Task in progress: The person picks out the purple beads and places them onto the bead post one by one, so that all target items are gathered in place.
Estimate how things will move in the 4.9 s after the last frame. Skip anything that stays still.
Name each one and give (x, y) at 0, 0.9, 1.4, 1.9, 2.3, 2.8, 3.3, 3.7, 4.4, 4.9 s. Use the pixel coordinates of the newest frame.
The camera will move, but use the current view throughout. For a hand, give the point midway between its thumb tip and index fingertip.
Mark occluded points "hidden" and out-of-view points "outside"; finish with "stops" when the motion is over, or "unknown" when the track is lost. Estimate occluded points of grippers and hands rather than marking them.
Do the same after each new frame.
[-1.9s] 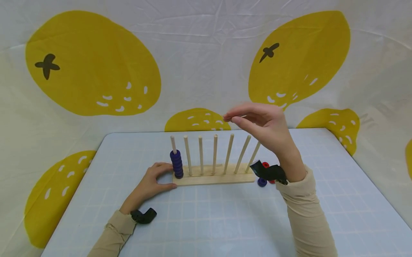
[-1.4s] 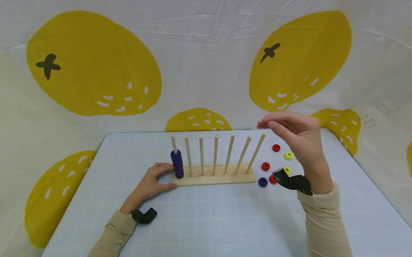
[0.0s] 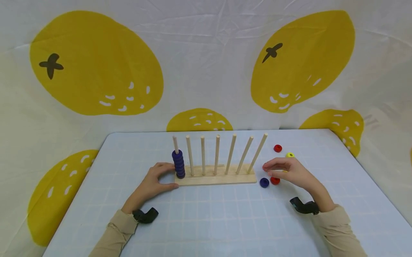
purple bead: (265, 183) (264, 182) (264, 182) (265, 180) (267, 178) (268, 174) (270, 169) (272, 164) (272, 154) (274, 144)
right hand: (267, 171) (264, 185) (263, 185) (264, 183) (266, 180) (267, 176) (270, 170) (272, 166) (272, 157) (275, 148)

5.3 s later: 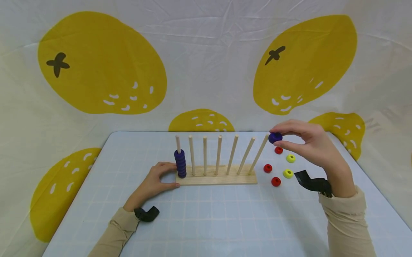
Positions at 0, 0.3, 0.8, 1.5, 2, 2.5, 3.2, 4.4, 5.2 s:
purple bead: (276, 138) (271, 132) (257, 128) (237, 124) (224, 124) (209, 121) (192, 121) (178, 134) (177, 138)
right hand: (276, 141) (271, 136) (258, 131) (237, 126) (223, 125) (207, 122) (188, 122) (177, 134) (175, 138)

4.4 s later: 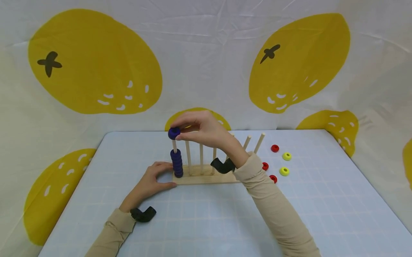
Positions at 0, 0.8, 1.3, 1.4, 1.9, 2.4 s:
purple bead: (174, 133) (173, 137) (175, 148) stops
right hand: (172, 134) (170, 138) (171, 136) (172, 134) (189, 122) (219, 120)

